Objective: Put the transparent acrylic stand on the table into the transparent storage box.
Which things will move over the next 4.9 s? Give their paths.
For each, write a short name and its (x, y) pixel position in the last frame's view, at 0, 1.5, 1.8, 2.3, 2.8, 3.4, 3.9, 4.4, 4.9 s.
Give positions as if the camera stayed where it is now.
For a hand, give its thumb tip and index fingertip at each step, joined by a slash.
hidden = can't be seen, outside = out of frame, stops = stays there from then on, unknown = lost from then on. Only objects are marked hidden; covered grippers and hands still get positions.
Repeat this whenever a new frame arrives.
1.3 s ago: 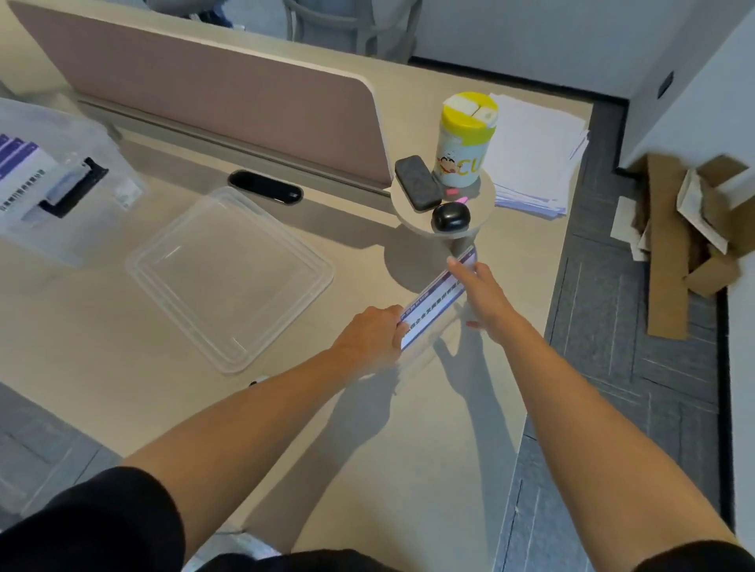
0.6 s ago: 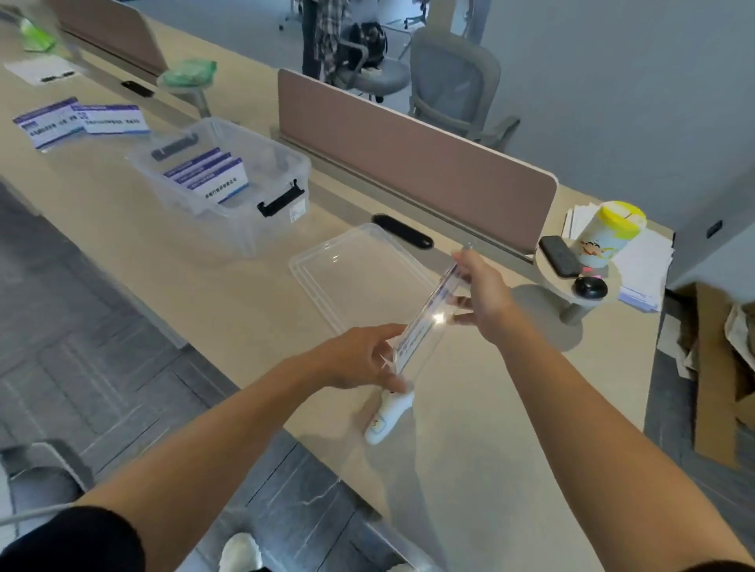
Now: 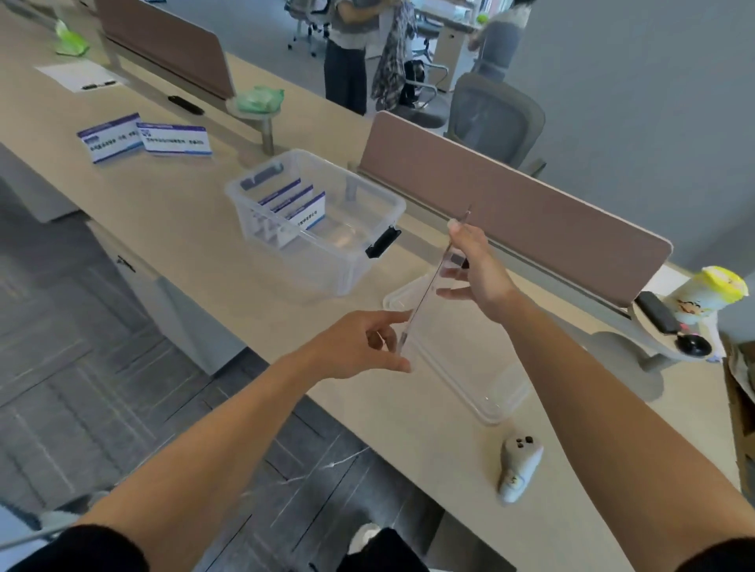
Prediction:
acrylic stand with purple-white card: (432, 287) (327, 190) (333, 220) (323, 232) (315, 217) (311, 217) (309, 212) (303, 218) (303, 218)
left hand: (414, 364)/(411, 319) (267, 186)/(275, 168) (263, 186)/(267, 168) (262, 185)/(268, 168) (261, 186)/(268, 167) (262, 186)/(269, 168) (263, 188)/(268, 168) (277, 183)/(285, 177) (338, 217)/(349, 219)
right hand: (450, 224)/(448, 226) (339, 172)/(343, 168) (343, 204)/(345, 200) (324, 208)/(342, 208) (304, 211)/(326, 196) (300, 208)/(324, 196) (296, 206)/(320, 192) (322, 197)/(327, 202) (378, 234)/(376, 245)

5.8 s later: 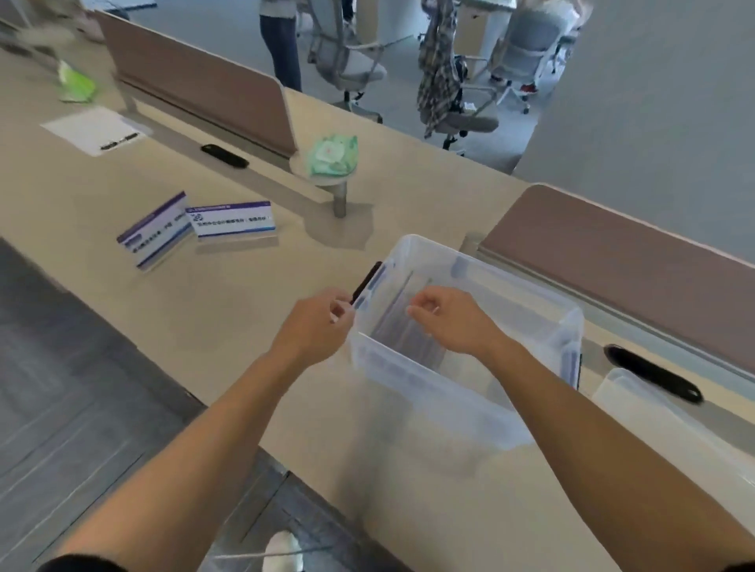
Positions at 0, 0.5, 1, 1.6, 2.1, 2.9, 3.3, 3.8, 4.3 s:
acrylic stand with purple-white card: (231, 221) (231, 221) (231, 221) (229, 216) (253, 189) (423, 209) (467, 245) (562, 313) (567, 288)
left hand: (349, 309)/(352, 301) (221, 245)/(217, 239) (185, 210)/(175, 214) (191, 197)/(204, 214) (219, 183)/(230, 198) (400, 239)/(407, 235) (433, 300)/(448, 268) (520, 403)/(552, 308) (531, 366)/(545, 281)
right hand: (409, 308)/(409, 316) (288, 245)/(291, 251) (250, 204)/(268, 205) (260, 202)/(262, 214) (283, 164)/(288, 178) (457, 157)/(459, 174) (474, 199)/(521, 187) (592, 248)/(590, 241) (568, 288)/(576, 246)

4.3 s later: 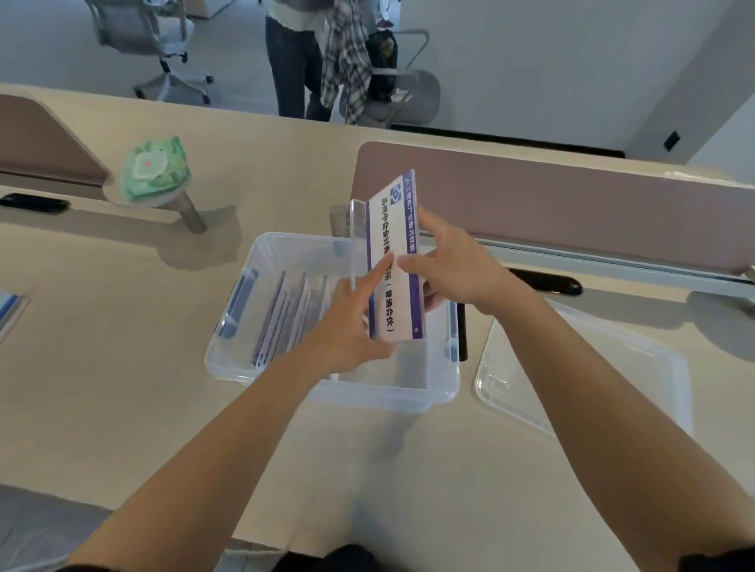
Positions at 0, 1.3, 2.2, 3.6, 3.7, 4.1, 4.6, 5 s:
acrylic stand with purple-white card: (394, 259) (379, 333) (359, 327) (335, 316) stops
acrylic stand with purple-white card: (8, 310) (8, 310) (8, 310) (8, 310) (8, 310) (8, 310) outside (17, 322)
left hand: (400, 341)/(385, 253) (255, 328)/(246, 284) (252, 330)/(246, 284) outside outside outside outside outside
right hand: (400, 256)/(397, 208) (371, 344)/(386, 294) (343, 363)/(359, 294) outside outside outside outside outside

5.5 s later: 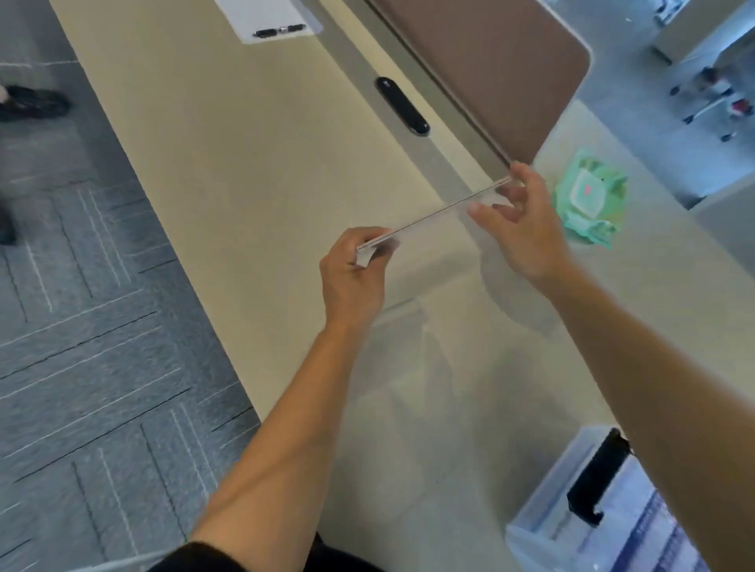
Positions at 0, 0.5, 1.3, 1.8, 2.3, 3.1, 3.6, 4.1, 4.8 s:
acrylic stand with purple-white card: (432, 219) outside outside outside outside outside outside outside outside
left hand: (391, 244)/(392, 235) (754, 491)/outside outside outside outside outside outside outside (654, 547)/(656, 490)
right hand: (466, 205)/(504, 171) outside outside outside outside outside outside outside outside

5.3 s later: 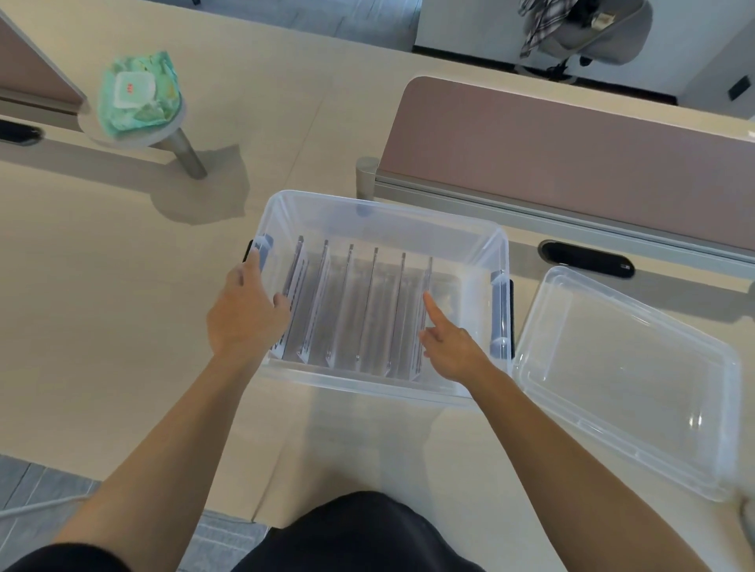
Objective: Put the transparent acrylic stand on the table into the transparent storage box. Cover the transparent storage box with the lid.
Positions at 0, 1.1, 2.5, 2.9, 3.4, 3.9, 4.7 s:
transparent plastic box lid: (629, 377) (629, 377) (629, 377) (628, 374) (650, 363) (733, 346) (727, 374)
left hand: (274, 292)/(248, 251) (284, 300)/(251, 255) (613, 343)/(574, 323) (577, 321)/(546, 320) (623, 284)/(552, 280) (668, 275)/(562, 274) (594, 415)/(586, 366)
right hand: (420, 330)/(424, 291) (421, 328)/(424, 291) (740, 391)/(734, 390) (727, 385)/outside outside outside outside

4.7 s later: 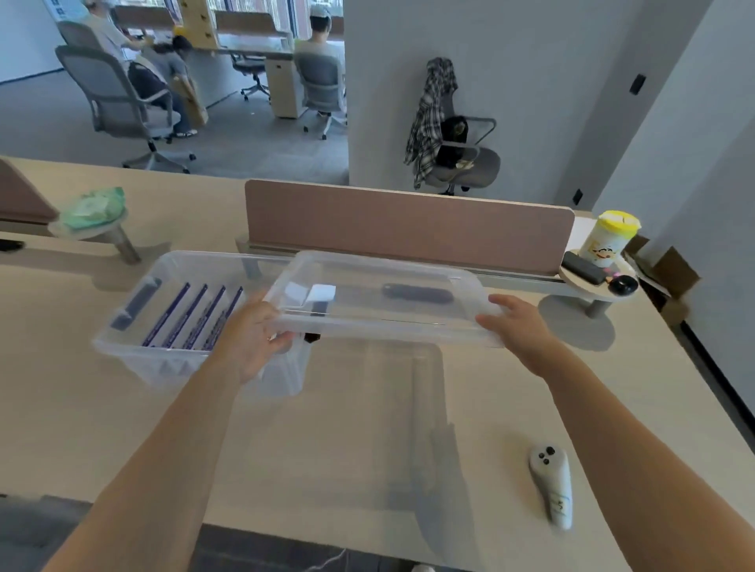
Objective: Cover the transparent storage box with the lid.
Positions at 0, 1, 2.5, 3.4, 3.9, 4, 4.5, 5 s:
transparent plastic box lid: (383, 298) (204, 282) (202, 302) (215, 306) (225, 309) stops
left hand: (281, 313)/(290, 295) (112, 301)/(102, 278) (124, 315)/(122, 308) (202, 305)/(196, 277) (176, 284)/(169, 271) (156, 285)/(139, 277) (144, 275)/(128, 292) (171, 272)/(127, 281)
right hand: (478, 317)/(487, 298) (312, 302)/(293, 297) (285, 336)/(302, 326) (229, 300)/(247, 277) (275, 287)/(300, 272) (300, 284)/(331, 281) (306, 282)/(323, 307) (263, 285)/(307, 294)

